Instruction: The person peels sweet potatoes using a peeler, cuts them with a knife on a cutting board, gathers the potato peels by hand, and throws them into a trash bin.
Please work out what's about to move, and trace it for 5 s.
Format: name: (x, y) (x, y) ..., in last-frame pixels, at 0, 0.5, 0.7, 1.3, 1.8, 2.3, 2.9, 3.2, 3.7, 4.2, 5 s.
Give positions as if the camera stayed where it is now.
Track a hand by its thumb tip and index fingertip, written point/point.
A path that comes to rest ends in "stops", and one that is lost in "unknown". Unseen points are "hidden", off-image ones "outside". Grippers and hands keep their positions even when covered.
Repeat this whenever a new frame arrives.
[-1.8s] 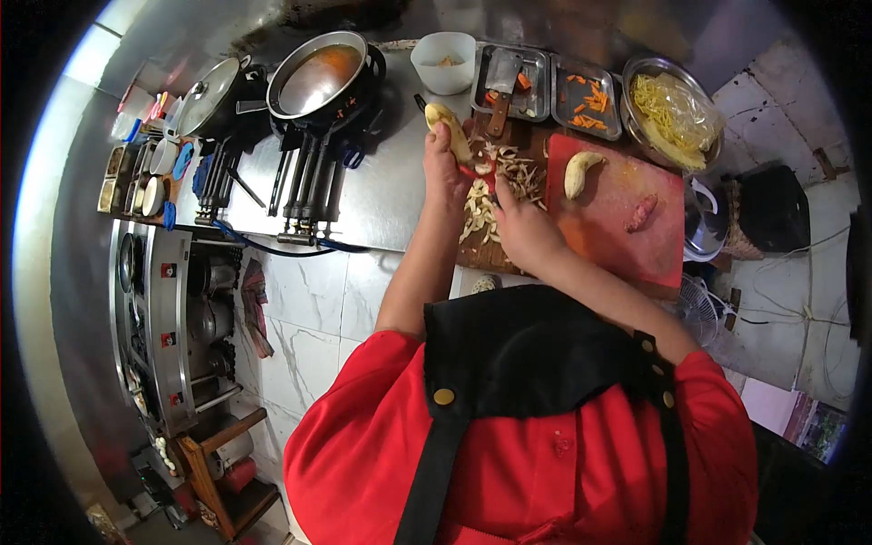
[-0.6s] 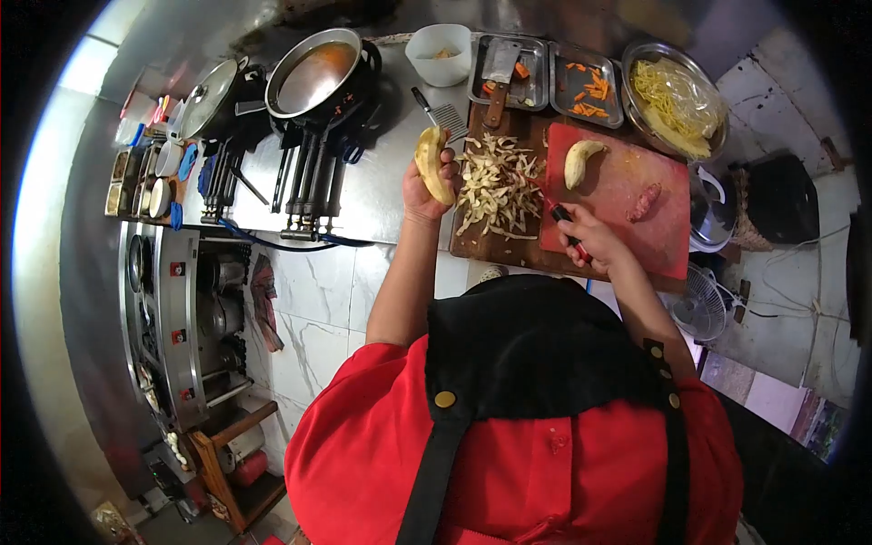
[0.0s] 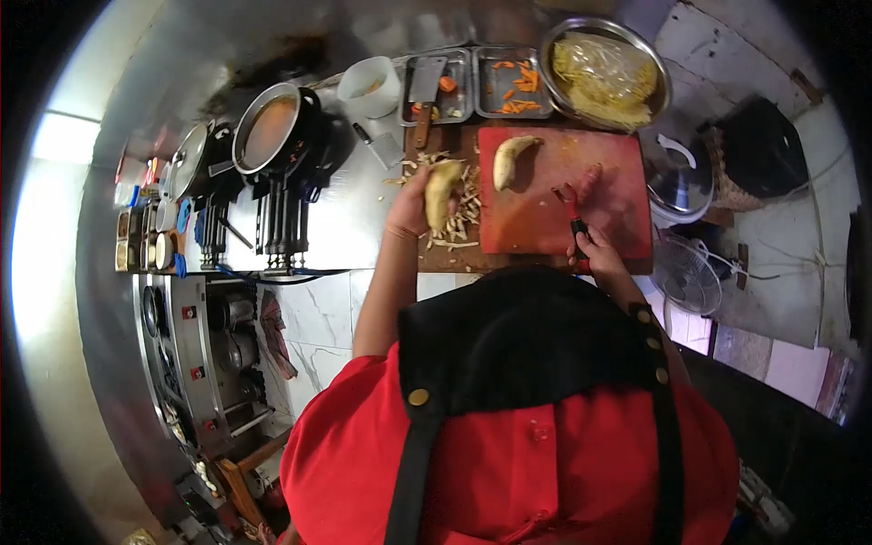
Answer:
red peeler with black handle: (575, 219) (619, 232) (635, 259) (630, 271) (642, 249) (502, 177) (409, 208) (433, 203) (430, 211) (429, 174) (440, 178)
peeled yellow sweet potato: (439, 193) (546, 166) stops
small sweet potato, originally red-skinned: (589, 183) (589, 183) (589, 183) (578, 173) (519, 179) (452, 189) (378, 180) (377, 190) (379, 174) (409, 195) (404, 201)
left hand: (421, 160)/(454, 164) (550, 186)/(551, 164) (556, 220)/(562, 205) (551, 207)/(556, 187) (562, 191)/(557, 174) (432, 180)/(458, 176) (359, 182)/(370, 166) (359, 189)/(374, 178) (360, 175)/(376, 156) (386, 195)/(408, 181) (382, 199)/(402, 183)
right hand: (579, 235)/(574, 234) (621, 247)/(615, 251) (633, 269)/(627, 270) (631, 281)/(626, 275) (640, 260)/(637, 255) (513, 189)/(508, 166) (418, 222)/(418, 203) (440, 225)/(445, 213) (442, 217)/(436, 197) (441, 183)/(433, 160) (456, 185)/(446, 169)

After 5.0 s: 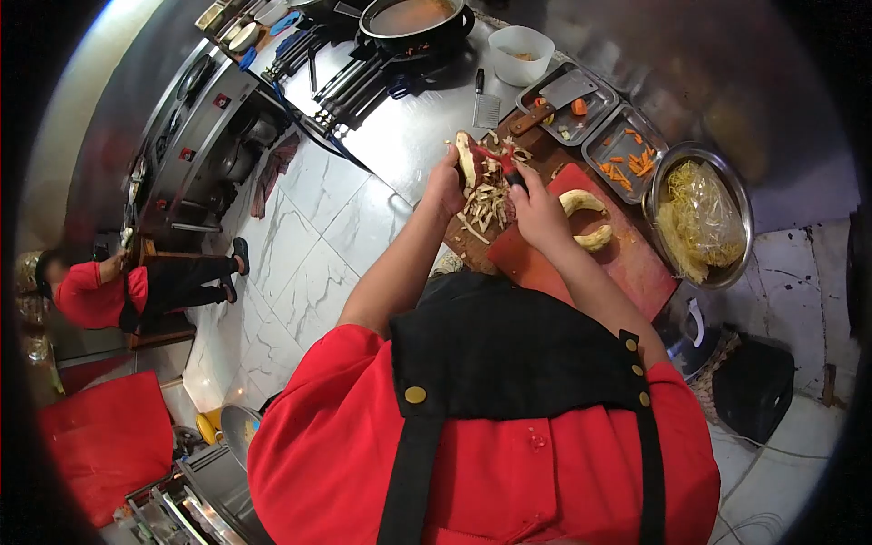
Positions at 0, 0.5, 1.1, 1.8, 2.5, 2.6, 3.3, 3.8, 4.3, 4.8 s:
red peeler with black handle: (510, 170) (491, 191) (520, 216) (535, 210) (497, 192) (498, 207) (497, 169) (516, 183) (484, 196) (501, 157)
small sweet potato, originally red-skinned: (466, 161) (458, 154) (454, 178) (459, 174) (469, 150) (471, 152) (470, 156) (469, 153) (456, 157) (476, 161)
left hand: (451, 144)/(477, 146) (440, 145)/(463, 143) (447, 163)/(457, 167) (451, 166)/(469, 161) (458, 148)/(464, 148) (457, 144)/(462, 144) (457, 146)/(470, 145) (455, 145)/(471, 143) (447, 147)/(467, 145) (463, 144)/(484, 143)
right hand: (517, 187)/(521, 168) (498, 212)/(500, 193) (524, 234)/(527, 215) (534, 228)/(539, 205) (505, 209)/(512, 185) (502, 219)/(506, 197) (501, 186)/(506, 162) (523, 200)/(527, 176) (493, 219)/(498, 194) (509, 178)/(513, 152)

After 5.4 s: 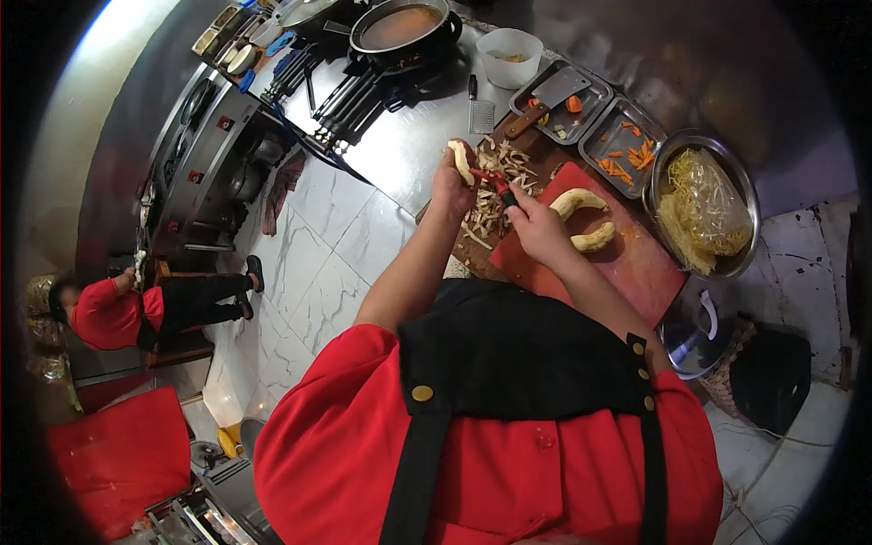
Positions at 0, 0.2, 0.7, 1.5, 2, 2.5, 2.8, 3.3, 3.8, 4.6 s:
red peeler with black handle: (504, 192) (493, 157) (493, 214) (495, 233) (479, 164) (499, 202) (497, 221) (483, 193) (496, 180) (495, 170)
small sweet potato, originally red-skinned: (462, 162) (470, 162) (449, 157) (448, 146) (465, 162) (470, 157) (441, 159) (455, 154) (454, 155) (455, 147)
left hand: (446, 150)/(464, 145) (455, 144)/(476, 141) (431, 147)/(450, 141) (421, 134)/(441, 127) (442, 142)/(463, 134) (454, 145)/(475, 139) (416, 149)/(435, 141) (437, 143)/(459, 134) (434, 136)/(454, 129) (435, 124)/(448, 118)
right hand: (514, 208)/(516, 185) (503, 179)/(507, 149) (505, 230)/(504, 210) (502, 243)/(500, 224) (485, 188)/(490, 158) (502, 224)/(508, 197) (504, 234)/(505, 211) (488, 222)/(494, 191) (503, 204)/(509, 172) (505, 198)/(508, 163)

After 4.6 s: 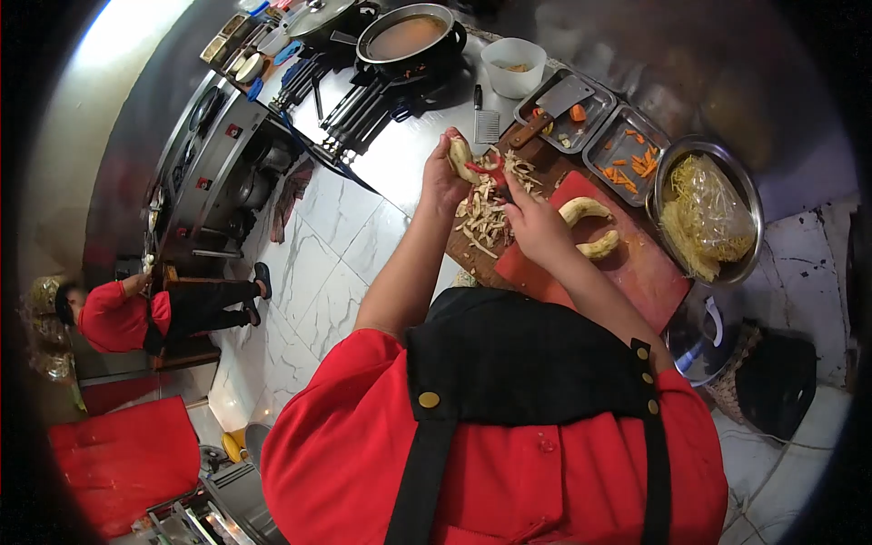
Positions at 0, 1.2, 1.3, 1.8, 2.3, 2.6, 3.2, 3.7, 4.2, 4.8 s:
red peeler with black handle: (499, 180) (492, 197) (499, 200) (492, 169) (509, 203) (496, 173) (505, 164) (491, 208) (491, 211) (512, 223)
small sweet potato, originally red-skinned: (461, 157) (460, 153) (464, 156) (468, 162) (453, 155) (470, 157) (467, 151) (446, 152) (448, 154) (466, 189)
left hand: (441, 135)/(453, 129) (437, 142)/(460, 130) (438, 146)/(460, 133) (447, 138)/(473, 127) (425, 142)/(448, 130) (450, 139)/(473, 128) (438, 136)/(469, 133) (416, 147)/(444, 136) (418, 149)/(435, 135) (457, 173)/(470, 163)
right hand: (510, 208)/(512, 172) (499, 222)/(503, 187) (507, 223)/(508, 194) (497, 194)/(505, 158) (514, 221)/(517, 196) (500, 200)/(505, 167) (510, 189)/(520, 156) (503, 226)/(501, 199) (501, 229)/(505, 201) (518, 243)/(518, 224)

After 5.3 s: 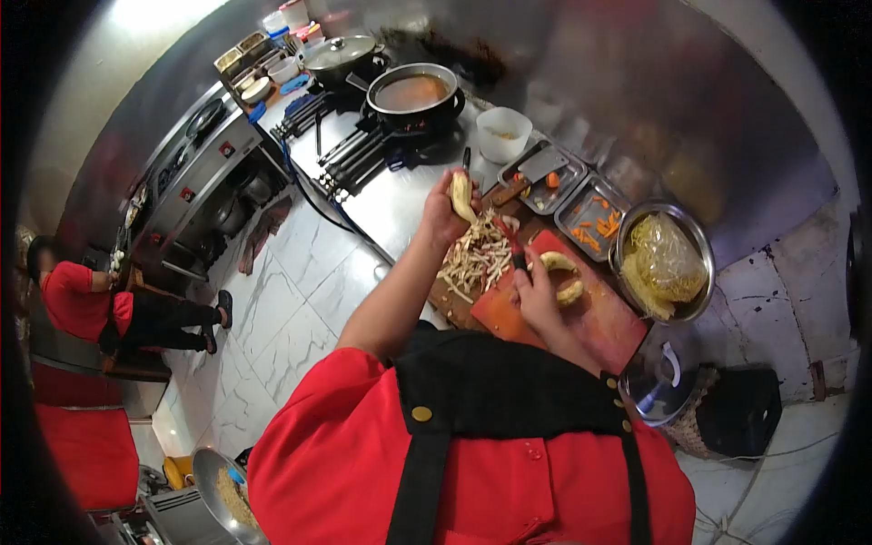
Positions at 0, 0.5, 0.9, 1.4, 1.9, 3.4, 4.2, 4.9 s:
red peeler with black handle: (516, 252) (478, 242) (487, 219) (482, 264) (493, 257) (495, 230) (476, 246) (471, 229)
small sweet potato, originally red-skinned: (461, 195) (444, 201) (443, 204) (438, 201) (447, 222) (457, 223) (442, 194) (440, 194)
left hand: (448, 171)/(462, 173) (424, 180)/(442, 182) (421, 187)/(444, 181) (417, 186)/(432, 179) (431, 203)/(448, 196) (435, 202)/(461, 203) (428, 186)/(449, 189) (426, 182)/(448, 181)
right hand: (518, 272)/(523, 251) (486, 262)/(488, 240) (493, 239)/(497, 215) (489, 278)/(490, 259) (495, 278)/(497, 262) (491, 250)/(500, 229) (479, 263)/(488, 237) (472, 251)/(480, 222)

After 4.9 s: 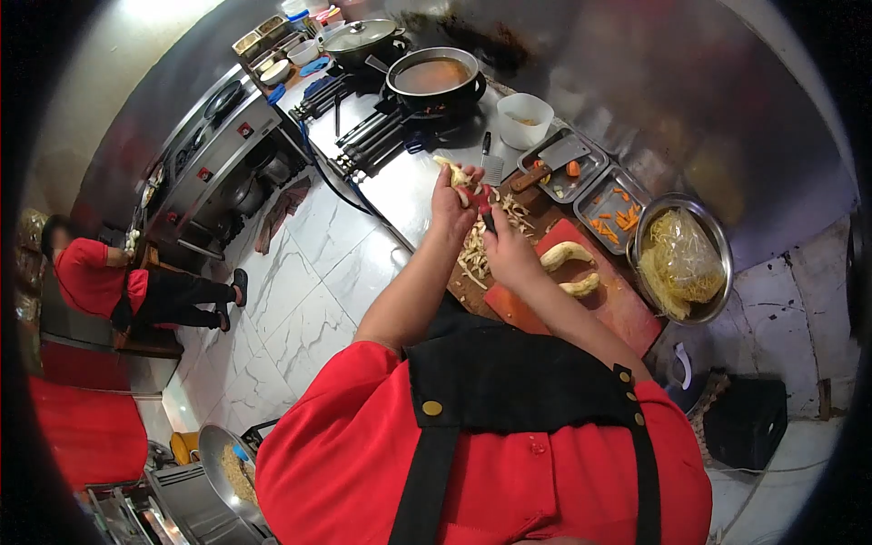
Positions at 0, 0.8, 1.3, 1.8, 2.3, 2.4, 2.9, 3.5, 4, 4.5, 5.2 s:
red peeler with black handle: (486, 213) (476, 228) (493, 208) (486, 233) (482, 238) (491, 235) (476, 234) (482, 216) (489, 212) (486, 233) (489, 228)
small sweet potato, originally red-skinned: (456, 177) (442, 186) stops
left hand: (443, 164)/(465, 164) (427, 171)/(442, 170) (431, 177)/(453, 181) (428, 169)/(448, 170) (415, 173)/(435, 171) (411, 180)/(432, 178) (428, 175)/(449, 178) (427, 175)/(450, 173) (421, 182)/(441, 177) (418, 184)/(439, 177) (421, 173)/(441, 172)
right hand: (487, 235)/(497, 207) (485, 241)/(489, 221) (498, 225)/(505, 207) (491, 249)/(494, 229) (488, 250)/(491, 230) (492, 250)/(496, 233) (481, 252)/(488, 229) (487, 235)/(495, 214) (492, 233)/(498, 212) (491, 251)/(494, 235) (493, 246)/(497, 227)

